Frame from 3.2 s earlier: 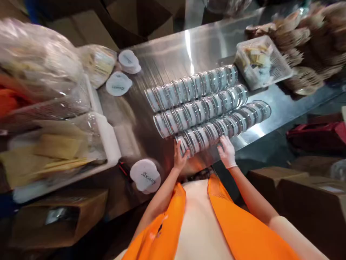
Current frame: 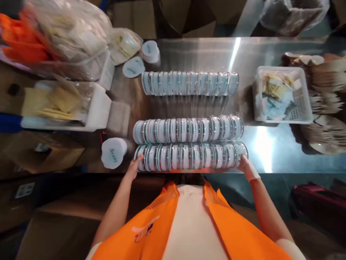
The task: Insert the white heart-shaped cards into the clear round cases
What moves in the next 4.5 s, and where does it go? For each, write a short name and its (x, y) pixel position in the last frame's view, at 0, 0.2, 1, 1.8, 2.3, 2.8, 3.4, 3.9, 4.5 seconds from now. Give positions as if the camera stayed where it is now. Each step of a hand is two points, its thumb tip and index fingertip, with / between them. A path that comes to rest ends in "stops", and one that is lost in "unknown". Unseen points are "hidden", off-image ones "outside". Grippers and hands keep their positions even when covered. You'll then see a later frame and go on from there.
row of clear round cases: (190, 157) (189, 157) (185, 155) (183, 155) (185, 155) (183, 154) (185, 153) (183, 151) (185, 150)
left hand: (142, 153)/(143, 155) (142, 150)/(131, 146) (231, 168)/(237, 152) (228, 168)/(232, 151) (221, 166)/(226, 154) (220, 165)/(226, 153) (208, 163)/(213, 150) (208, 162)/(214, 151) (206, 151)/(208, 146)
right hand: (241, 155)/(236, 154) (245, 156)/(244, 152) (240, 146)/(239, 146) (236, 167)/(232, 164) (229, 147)/(229, 147) (222, 172)/(221, 171) (218, 147)/(217, 146) (215, 146)/(217, 146) (213, 172)/(209, 170)

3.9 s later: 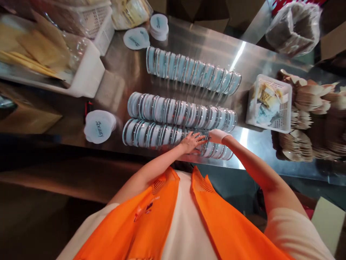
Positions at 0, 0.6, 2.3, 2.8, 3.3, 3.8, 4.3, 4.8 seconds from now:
left hand: (200, 152)/(207, 142) (200, 141)/(203, 137) (178, 140)/(183, 132) (178, 133)/(178, 133) (175, 152)/(174, 154) (167, 154)/(172, 151) (154, 140)/(160, 132) (153, 130)/(156, 132)
right hand: (209, 138)/(210, 138) (201, 162)/(198, 160) (183, 140)/(184, 138) (182, 159)/(181, 158) (183, 137)/(183, 130) (169, 131)/(167, 129) (165, 136)/(169, 135) (160, 153)/(161, 151)

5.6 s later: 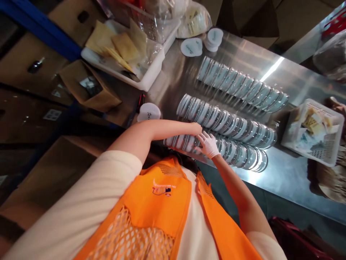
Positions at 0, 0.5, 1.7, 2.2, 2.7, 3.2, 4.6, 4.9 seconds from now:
right hand: (195, 147)/(196, 135) (195, 145)/(196, 134) (175, 152)/(174, 151) (178, 142)/(176, 130) (180, 141)/(178, 129) (181, 139)/(179, 128) (159, 109)/(158, 103) (160, 110)/(161, 103)

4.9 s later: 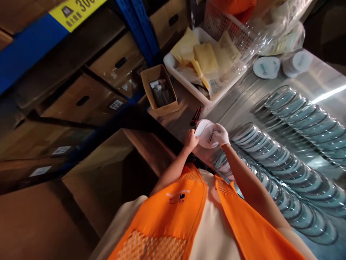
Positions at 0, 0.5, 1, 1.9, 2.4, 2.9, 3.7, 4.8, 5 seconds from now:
stack of white heart-shaped cards: (207, 134) (206, 134) (207, 135) (214, 143) (227, 160) (219, 148) (258, 213) outside outside
left hand: (196, 137)/(196, 133) (202, 140)/(199, 133) (209, 138)/(202, 131) (212, 135)/(211, 131) (229, 159)/(227, 150) (208, 136)/(207, 123) (255, 218)/(259, 192) outside/(314, 259) outside/(314, 249)
right hand: (214, 132)/(215, 124) (214, 134)/(217, 129) (214, 137)/(216, 133) (221, 141)/(216, 136) (230, 154)/(225, 147) (232, 159)/(229, 154) (268, 206)/(260, 194) outside outside/(329, 259)

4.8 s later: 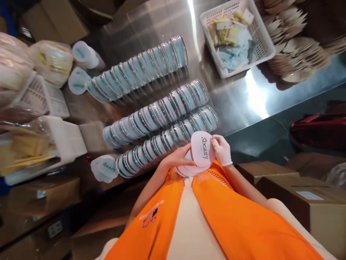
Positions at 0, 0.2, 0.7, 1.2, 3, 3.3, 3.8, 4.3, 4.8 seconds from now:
stack of white heart-shaped cards: (195, 156) (195, 153) (196, 144) (192, 149) (189, 132) (187, 138) (184, 139) (189, 150) (180, 135)
white heart-shaped card: (202, 148) (201, 140) (194, 131) (208, 124) hidden hidden hidden hidden hidden
white heart-shaped card: hidden hidden hidden hidden hidden (186, 119) (180, 121) (194, 127) (208, 122)
left hand: (196, 166)/(198, 144) (195, 155)/(194, 138) (197, 149)/(191, 139) (188, 151)/(184, 140) (187, 129)/(186, 126) (182, 127)/(183, 126) (177, 126)/(179, 128) (191, 137)/(192, 135) (175, 127)/(174, 127)
right hand: (212, 138)/(211, 137) (210, 134)/(210, 130) (208, 133)/(207, 130) (219, 128)/(217, 124) unknown

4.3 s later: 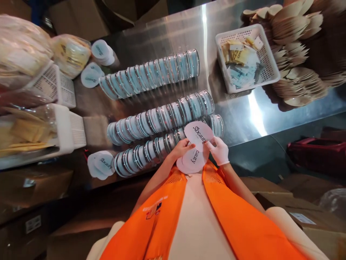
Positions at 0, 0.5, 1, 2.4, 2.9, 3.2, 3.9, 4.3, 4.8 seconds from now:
stack of white heart-shaped cards: (191, 157) (184, 140) (185, 142) (186, 143) (186, 153) (184, 156) (176, 166) (175, 160) (170, 161)
white heart-shaped card: (199, 134) (213, 132) (210, 134) hidden hidden hidden hidden hidden hidden
left hand: (196, 145)/(196, 142) (180, 132)/(179, 132) (183, 132)/(182, 132) (184, 133)/(183, 133) (186, 139)/(186, 140) (186, 154)/(186, 143) (174, 158)/(175, 143) (174, 148)/(176, 141) (169, 150)/(171, 147)
right hand: (209, 141)/(210, 140) (221, 137)/(218, 136) (214, 136)/(215, 138) (205, 139)/(202, 145) (196, 147)/(199, 144) (200, 144)/(200, 146) (183, 152)/(183, 144) (181, 146)/(181, 140) (185, 157)/(187, 153)

